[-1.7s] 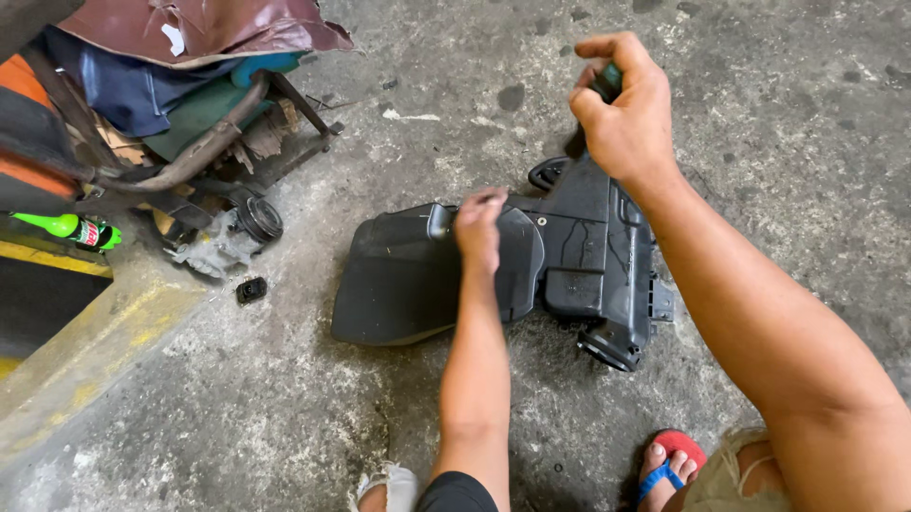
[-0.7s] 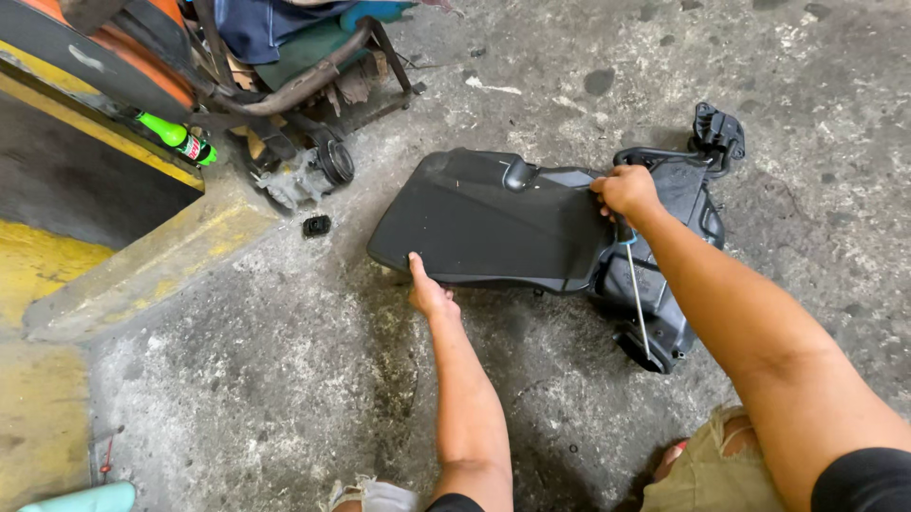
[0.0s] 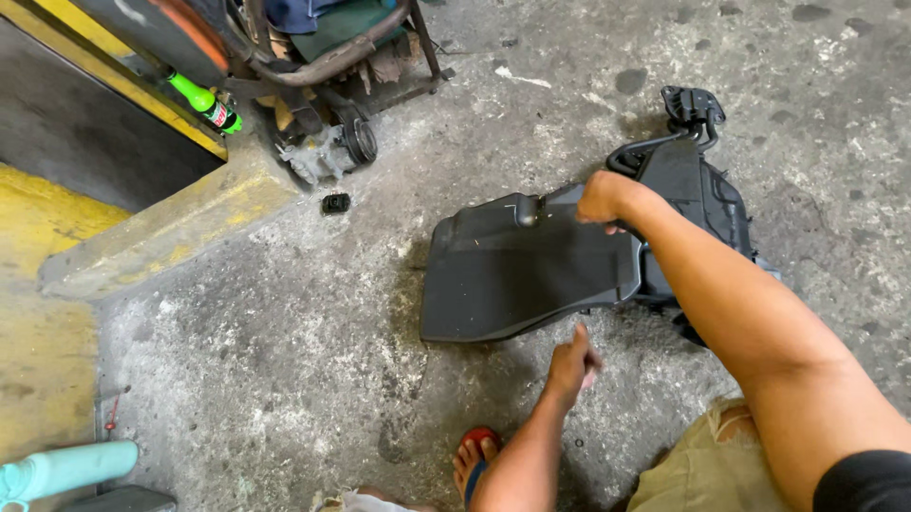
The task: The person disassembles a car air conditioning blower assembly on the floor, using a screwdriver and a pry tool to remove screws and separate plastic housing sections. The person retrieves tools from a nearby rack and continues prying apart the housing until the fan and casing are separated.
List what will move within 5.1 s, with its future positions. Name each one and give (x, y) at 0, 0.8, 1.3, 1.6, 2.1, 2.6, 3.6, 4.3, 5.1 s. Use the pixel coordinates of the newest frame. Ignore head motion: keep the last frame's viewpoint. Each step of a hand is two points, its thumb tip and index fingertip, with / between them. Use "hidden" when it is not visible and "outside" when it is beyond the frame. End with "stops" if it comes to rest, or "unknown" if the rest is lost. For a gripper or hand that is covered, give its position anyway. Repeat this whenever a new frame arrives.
screwdriver with black and blue handle: (656, 212) (638, 105) (542, 129) (532, 138) (539, 145) (512, 169) (517, 172) (501, 177) (511, 173)
black blower housing with fan: (683, 220) (660, 236) stops
left hand: (575, 325)/(590, 360) (527, 180)/(519, 182) (540, 185)/(541, 195) (541, 188)/(541, 198) (543, 187)/(537, 200) (532, 185)/(528, 196) (526, 218)/(536, 208) stops
right hand: (585, 217)/(599, 223) (616, 89)/(626, 60) (545, 121)/(558, 107) (530, 131)/(540, 113) (528, 126)/(563, 106) (521, 169)/(512, 150) (515, 162)/(525, 130) (496, 179)/(493, 149) (516, 168)/(504, 142)

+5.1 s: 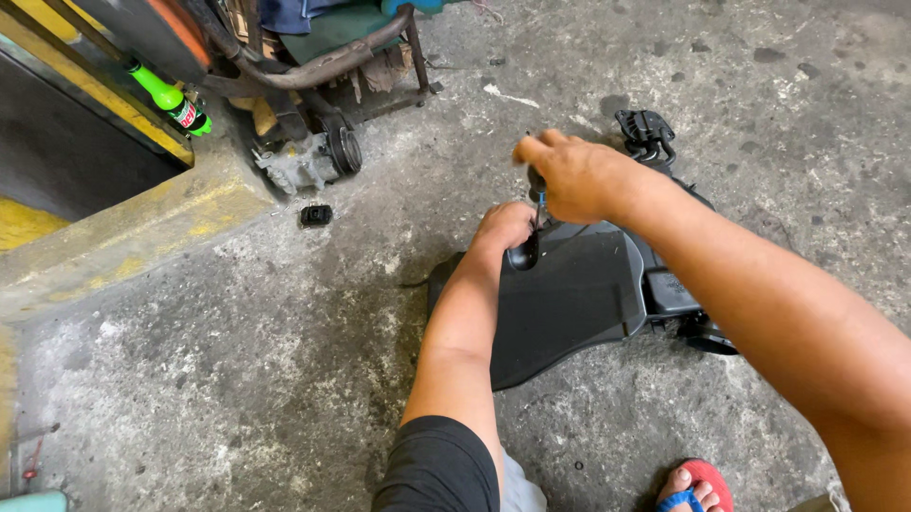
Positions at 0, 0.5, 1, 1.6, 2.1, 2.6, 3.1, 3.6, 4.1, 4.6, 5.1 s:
screwdriver with black and blue handle: (538, 192) (550, 185) (652, 169) (735, 146) (781, 143) (770, 144) (746, 150) (726, 153) (717, 155) stops
left hand: (527, 231)/(540, 225) (529, 232)/(542, 226) (537, 236)/(543, 228) (546, 233)/(527, 223) (537, 235)/(532, 231) (528, 226)/(509, 215) (536, 241)/(526, 232) (524, 234)/(524, 227) (525, 198)/(526, 207) (538, 248)/(518, 229) (537, 247)/(528, 236)
right hand: (544, 186)/(531, 160) (560, 178)/(540, 160) (721, 154)/(697, 138) (824, 137)/(799, 120) (887, 130)/(873, 118) (857, 133)/(837, 114) (826, 133)/(804, 119) (805, 134)/(780, 123) (794, 136)/(768, 125) (790, 144)/(762, 131) (777, 145)/(766, 125)

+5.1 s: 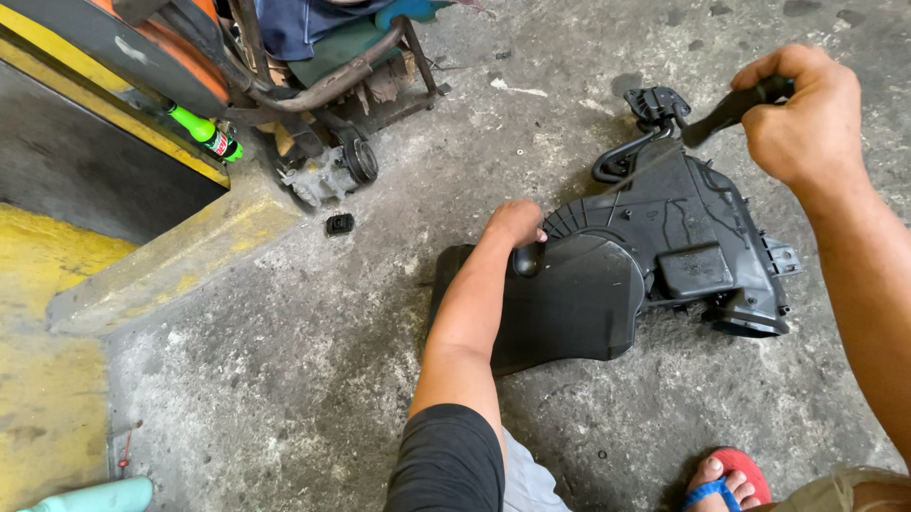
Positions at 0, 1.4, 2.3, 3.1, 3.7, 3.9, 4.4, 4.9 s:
screwdriver with black and blue handle: (696, 134) (596, 201) (614, 233) (656, 230) (628, 208) (615, 193) (629, 166) (611, 161)
black plastic air intake cover: (538, 306) (538, 306) (538, 306) (538, 306) (538, 306) (543, 301) (549, 302) (521, 334)
black blower housing with fan: (669, 233) (678, 214) (671, 214) (661, 206) (672, 213) (671, 221) (658, 237) (658, 237)
left hand: (543, 239)/(534, 229) (537, 200)/(537, 206) (522, 154)/(518, 153) (315, 238)/(333, 238) (467, 229)/(461, 210) (526, 260)/(518, 222) (533, 283)/(525, 229) (562, 321)/(560, 277)
right hand: (761, 116)/(747, 96) (614, 204)/(631, 191) (616, 202)/(630, 189) (637, 223)/(656, 217) (621, 206)/(638, 194) (620, 195)/(635, 182) (658, 165)/(680, 162) (655, 159)/(669, 157)

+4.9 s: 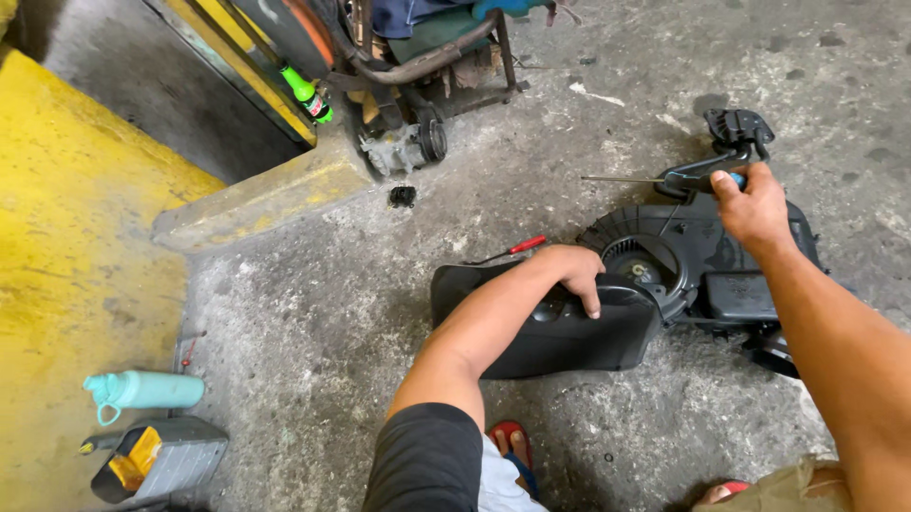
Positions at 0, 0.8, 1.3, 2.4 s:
screwdriver with black and blue handle: (675, 181) (632, 187) (628, 182) (896, 449)
black plastic air intake cover: (548, 324) (416, 224) (428, 219) (428, 219)
left hand: (589, 316)/(596, 277) (468, 224)/(451, 199) (606, 209)/(602, 202) (607, 239)/(569, 238)
right hand: (715, 177)/(731, 179) (649, 176)/(664, 179) (644, 165)/(645, 158) outside

